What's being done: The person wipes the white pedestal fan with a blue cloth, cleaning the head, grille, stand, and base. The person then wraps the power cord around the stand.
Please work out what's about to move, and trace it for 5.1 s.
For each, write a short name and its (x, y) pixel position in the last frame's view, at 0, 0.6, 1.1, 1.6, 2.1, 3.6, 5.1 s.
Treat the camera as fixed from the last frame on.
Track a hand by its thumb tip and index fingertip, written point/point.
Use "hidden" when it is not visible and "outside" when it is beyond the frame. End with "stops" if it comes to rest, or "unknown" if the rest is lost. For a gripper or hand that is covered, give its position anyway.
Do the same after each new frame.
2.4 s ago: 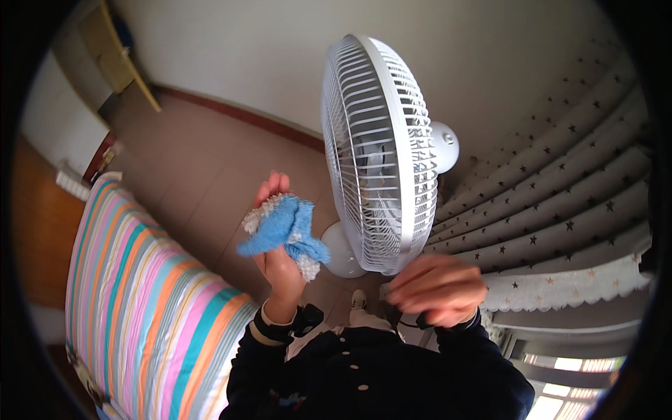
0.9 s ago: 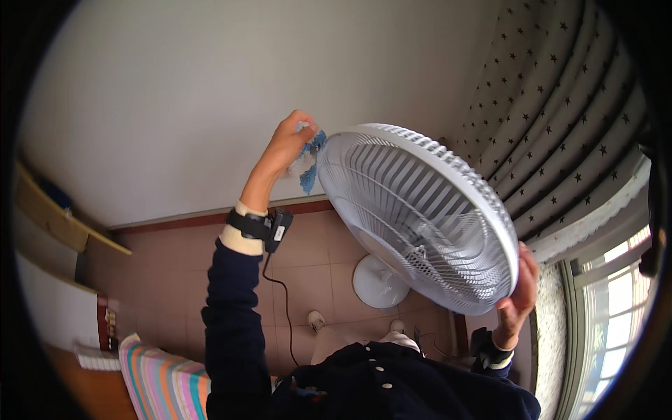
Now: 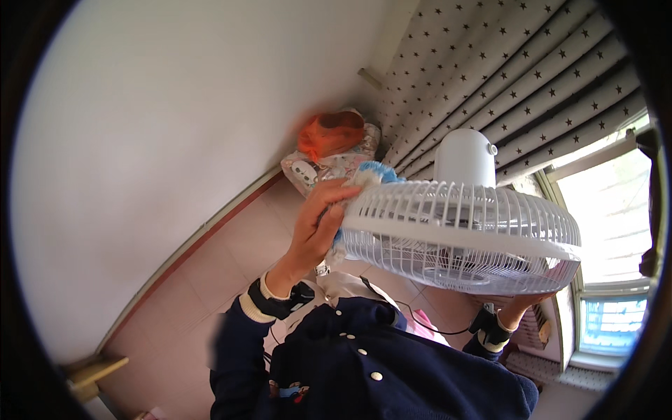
blue and white cloth: (365, 181) (359, 170) (482, 175) (410, 218) (423, 223) (476, 237) (437, 214)
left hand: (339, 208)/(354, 192) (356, 160)/(378, 154) (458, 197)/(493, 175) (390, 222)/(411, 223) (408, 227)/(423, 229) (472, 239)/(496, 247) (426, 241)/(441, 213)
right hand: (559, 289)/(571, 258) (553, 352)/(587, 316) (536, 308)/(555, 263) (532, 322)/(560, 280) (535, 297)/(564, 278) (525, 309)/(548, 280) (496, 228)/(561, 253)

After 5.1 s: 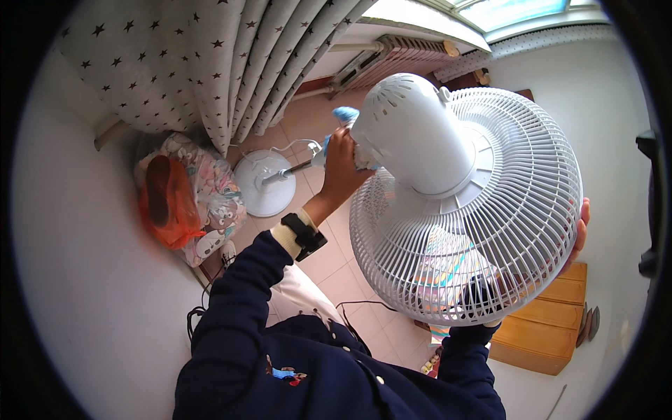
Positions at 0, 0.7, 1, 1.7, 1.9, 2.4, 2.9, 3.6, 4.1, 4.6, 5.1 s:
blue and white cloth: (349, 136) (361, 154) (350, 153) (347, 171) (346, 170) (350, 175) (343, 196) (346, 208) (340, 152) (364, 140) (362, 134)
left hand: (372, 165)/(353, 134) (368, 158)/(363, 126) (361, 164)/(347, 126) (353, 175)/(367, 180) (353, 169)/(370, 168) (354, 176)/(366, 177) (362, 214)/(359, 210) (363, 213)/(365, 210) (368, 171)/(362, 154) (376, 159)/(370, 112) (365, 155)/(357, 121)
right hand: (528, 219)/(585, 223) (572, 254)/(575, 215) (572, 254)/(575, 217) (570, 255)/(577, 218) (570, 255)/(576, 219) (568, 249)/(577, 216) (563, 245)/(578, 215) (565, 244)/(579, 210) (474, 255)/(474, 234) (419, 233)/(415, 219) (347, 190)/(341, 180)

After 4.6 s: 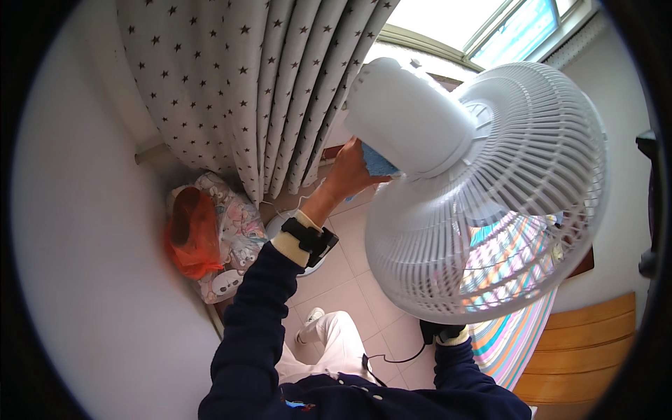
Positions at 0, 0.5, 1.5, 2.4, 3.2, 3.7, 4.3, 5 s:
blue and white cloth: (375, 161) (374, 161) (329, 200) (297, 228) (322, 219) (315, 228) (311, 226) (306, 240)
left hand: (390, 181)/(378, 131) (381, 181)/(371, 149) (340, 197)/(336, 190) (303, 221)/(300, 212) (303, 214)/(304, 206) (316, 221)/(314, 212) stops
right hand: (450, 273)/(445, 259) (370, 232)/(365, 224) (349, 230)/(343, 221) (336, 239)/(330, 233) (327, 216)/(330, 201) (305, 231)/(308, 221) (296, 231)/(304, 221) (300, 250)/(303, 241)

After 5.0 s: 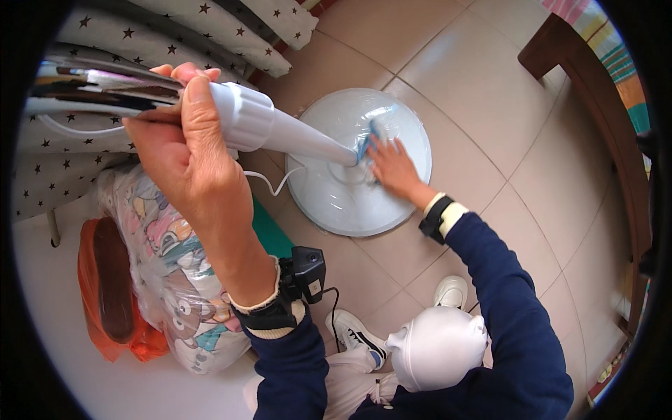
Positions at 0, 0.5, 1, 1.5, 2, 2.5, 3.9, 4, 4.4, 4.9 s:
blue and white cloth: (370, 145) (364, 128) (359, 139) (370, 145) (370, 145) (370, 145) (372, 144) (373, 148) (341, 201) (344, 234)
left hand: (194, 82)/(179, 75) (190, 94)/(175, 75) (183, 104)/(165, 86) (182, 111)/(164, 87) (188, 96)/(172, 76) (317, 191)/(275, 177) (332, 238)/(340, 237) (327, 240)/(335, 238) (321, 235)/(330, 235) (302, 241)/(313, 241)
right hand: (371, 169)/(369, 149) (370, 157)/(361, 141) (366, 167)/(351, 147) (371, 100)/(372, 91) (395, 81)/(397, 86) (419, 117)/(418, 121) (377, 151)/(372, 124) (379, 160)/(373, 132) (365, 209)/(346, 194) (374, 234)/(357, 236)

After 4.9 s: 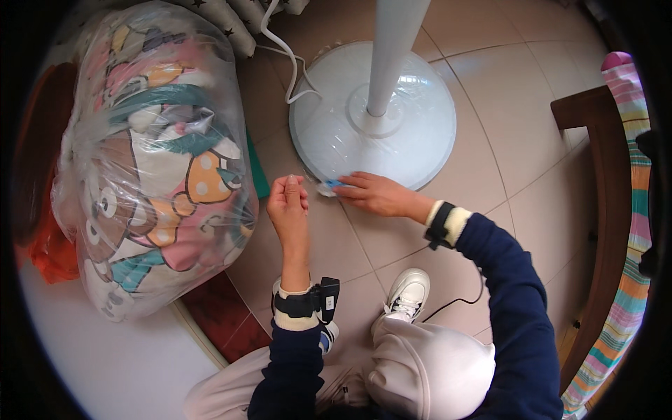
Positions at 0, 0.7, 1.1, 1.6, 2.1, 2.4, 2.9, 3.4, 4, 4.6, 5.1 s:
blue and white cloth: (332, 187) (377, 172) (417, 130) (436, 110) (337, 120) (385, 134) (347, 144) (359, 183) (375, 149) (403, 148) (443, 91)
left hand: (290, 175)/(301, 180) (294, 178)/(304, 184) (317, 173)/(326, 179) (301, 172)/(311, 177) (304, 178)/(314, 183) (295, 183)/(304, 188) (304, 184)/(313, 190) (300, 186)/(309, 191) (304, 185)/(313, 190) (299, 184)/(307, 189) (314, 180)/(322, 186)
right hand: (363, 200)/(344, 196) (396, 197)/(377, 180) (417, 164)/(410, 142) (428, 134)/(427, 111) (344, 151)/(333, 130) (393, 155)/(386, 134) (359, 169)/(346, 147) (368, 178)/(355, 166) (386, 176)/(376, 152) (407, 177)/(399, 152) (435, 112)/(444, 90)

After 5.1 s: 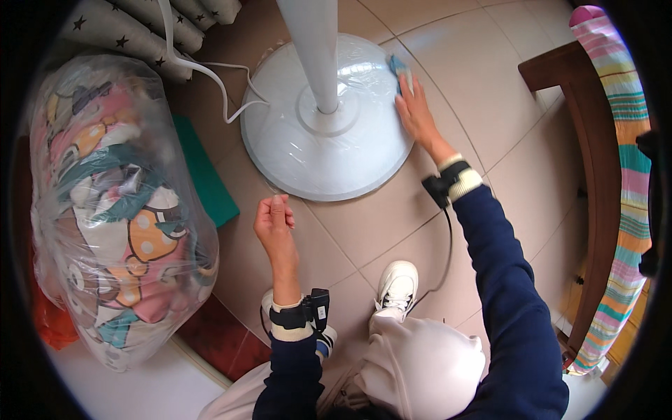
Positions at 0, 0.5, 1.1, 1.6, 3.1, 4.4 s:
blue and white cloth: (400, 73) (372, 143) (384, 55) (320, 36) (402, 157) (419, 100)
left hand: (276, 196)/(286, 201) (274, 189)/(284, 193) (274, 184)/(284, 187) (300, 162)/(310, 166) (303, 181)/(313, 184) (268, 196)/(280, 197)
right hand: (395, 98)/(401, 72) (368, 179)/(367, 147) (374, 74)/(379, 54) (334, 52)/(325, 42) (387, 187)/(400, 154) (415, 126)/(414, 99)

